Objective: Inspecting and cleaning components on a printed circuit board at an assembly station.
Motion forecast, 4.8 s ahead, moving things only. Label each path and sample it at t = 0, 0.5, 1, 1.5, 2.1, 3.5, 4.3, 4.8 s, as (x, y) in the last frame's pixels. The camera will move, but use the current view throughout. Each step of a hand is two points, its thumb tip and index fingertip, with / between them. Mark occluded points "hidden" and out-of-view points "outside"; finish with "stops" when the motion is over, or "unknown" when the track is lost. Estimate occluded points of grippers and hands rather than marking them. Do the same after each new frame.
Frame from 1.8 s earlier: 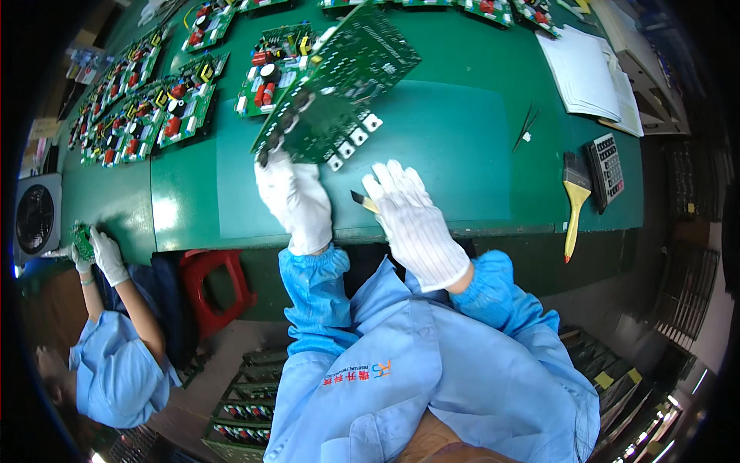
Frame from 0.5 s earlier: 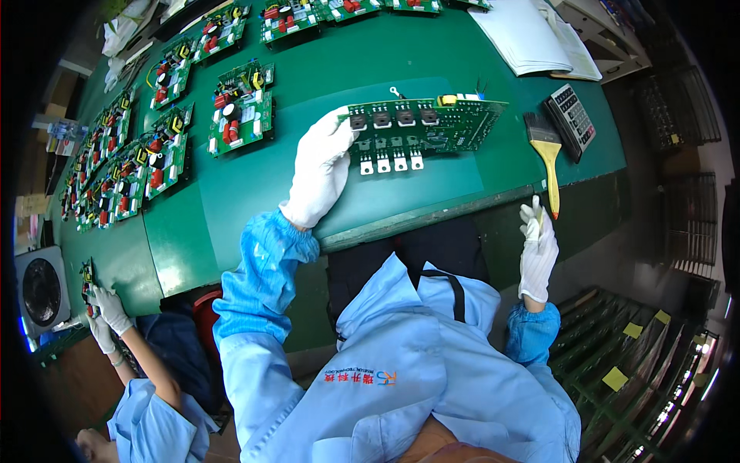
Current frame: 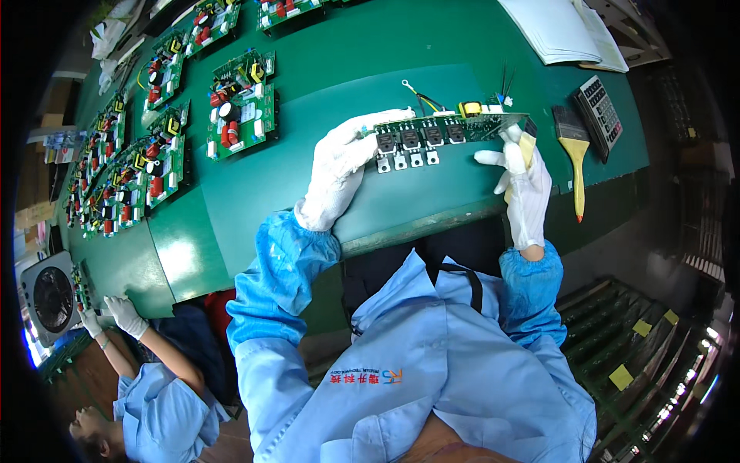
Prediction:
small blade with tape-wrapped handle: (524, 154) (491, 159) (458, 165) (521, 139) (534, 149) (532, 162) stops
left hand: (380, 139)/(399, 116) (385, 143)/(402, 117) (376, 131)/(397, 111) (352, 119)/(376, 101) (365, 121)/(390, 113) (356, 119)/(393, 115) (350, 119)/(386, 114) (345, 118)/(382, 115)
right hand: (517, 144)/(510, 127) (468, 175)/(463, 151) (463, 172)/(463, 153) (497, 132)/(496, 127) (523, 132)/(504, 131) (527, 151)/(518, 139) (527, 154)/(513, 142) (520, 154)/(509, 144)

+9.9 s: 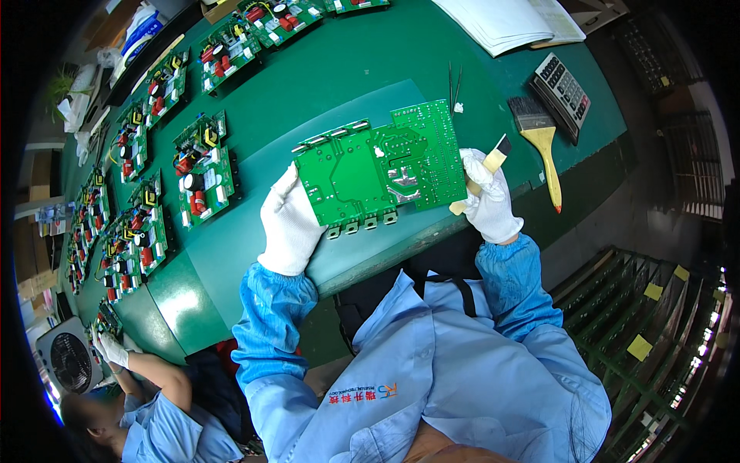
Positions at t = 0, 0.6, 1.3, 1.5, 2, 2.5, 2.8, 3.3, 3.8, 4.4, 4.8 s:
small blade with tape-wrapped handle: (487, 169) (479, 166) (437, 186) stops
left hand: (290, 171)/(320, 154) (298, 175)/(310, 160) (305, 176)/(314, 160) (300, 175)/(314, 158) (305, 179)/(313, 162) stops
right hand: (472, 162)/(457, 154) (453, 161)/(447, 158) (446, 195)/(446, 184) stops

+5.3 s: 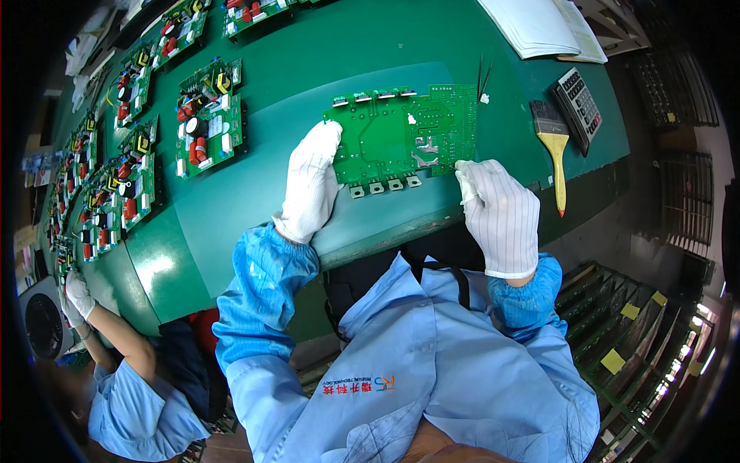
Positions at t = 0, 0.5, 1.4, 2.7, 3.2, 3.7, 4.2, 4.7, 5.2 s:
green circuit board: (402, 135) (403, 135) (403, 136) (400, 138) (396, 139) (399, 135) (417, 59) (211, 265) (179, 276)
small blade with tape-wrapped handle: (458, 171) (456, 171) (456, 170) (493, 160) (484, 94) (515, 98) (524, 105) (512, 105) (220, 80)
right hand: (468, 177)/(469, 169) (467, 178)/(468, 170) (467, 176)/(468, 170) (479, 148)/(473, 145) (488, 101)/(485, 79) (520, 113)/(520, 81) (525, 111)/(526, 78) (501, 96)/(498, 73) (201, 100)/(194, 92)

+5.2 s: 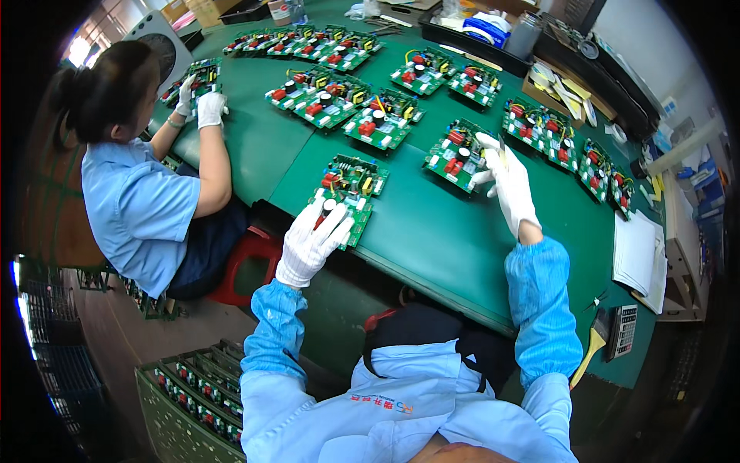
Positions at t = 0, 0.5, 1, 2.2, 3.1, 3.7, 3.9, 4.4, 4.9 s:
green circuit board: (460, 155) (471, 192) (488, 265) (472, 272) (470, 273) (470, 272) (470, 272) (464, 274) (494, 266)
small blade with tape-wrapped handle: (503, 155) (508, 170) (554, 263) (517, 277) (521, 272) (523, 283) (524, 283) (529, 304) (547, 295)
left hand: (335, 232)/(349, 219) (352, 282)/(369, 257) (489, 268)/(498, 253) (491, 274)/(491, 267) (489, 263)/(488, 265) (495, 270)/(495, 269) (497, 272)/(497, 271) (432, 230)/(436, 216) (462, 222)/(481, 218)
right hand: (490, 152)/(482, 139) (494, 166)/(481, 173) (544, 258)/(532, 246) (504, 275)/(512, 262) (503, 268)/(515, 250) (507, 283)/(519, 263) (506, 283)/(514, 264) (525, 298)/(520, 293) (551, 278)/(540, 281)

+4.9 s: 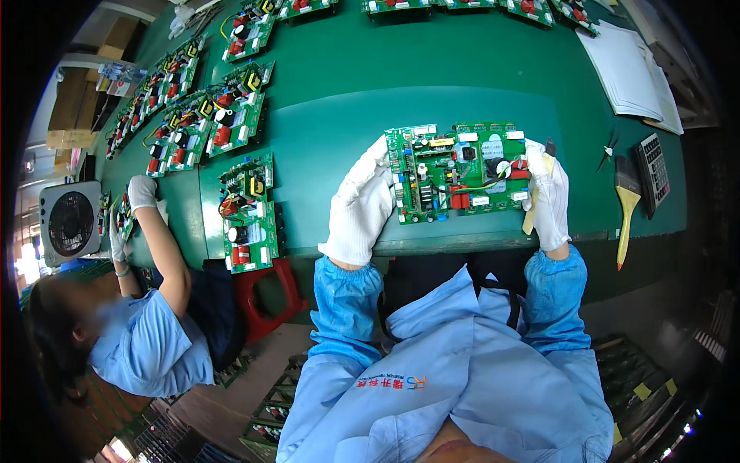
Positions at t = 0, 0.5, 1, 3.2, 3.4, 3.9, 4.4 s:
left hand: (369, 161)/(399, 134) (365, 165)/(397, 137) (367, 175)/(399, 142) (373, 181)/(400, 144) stops

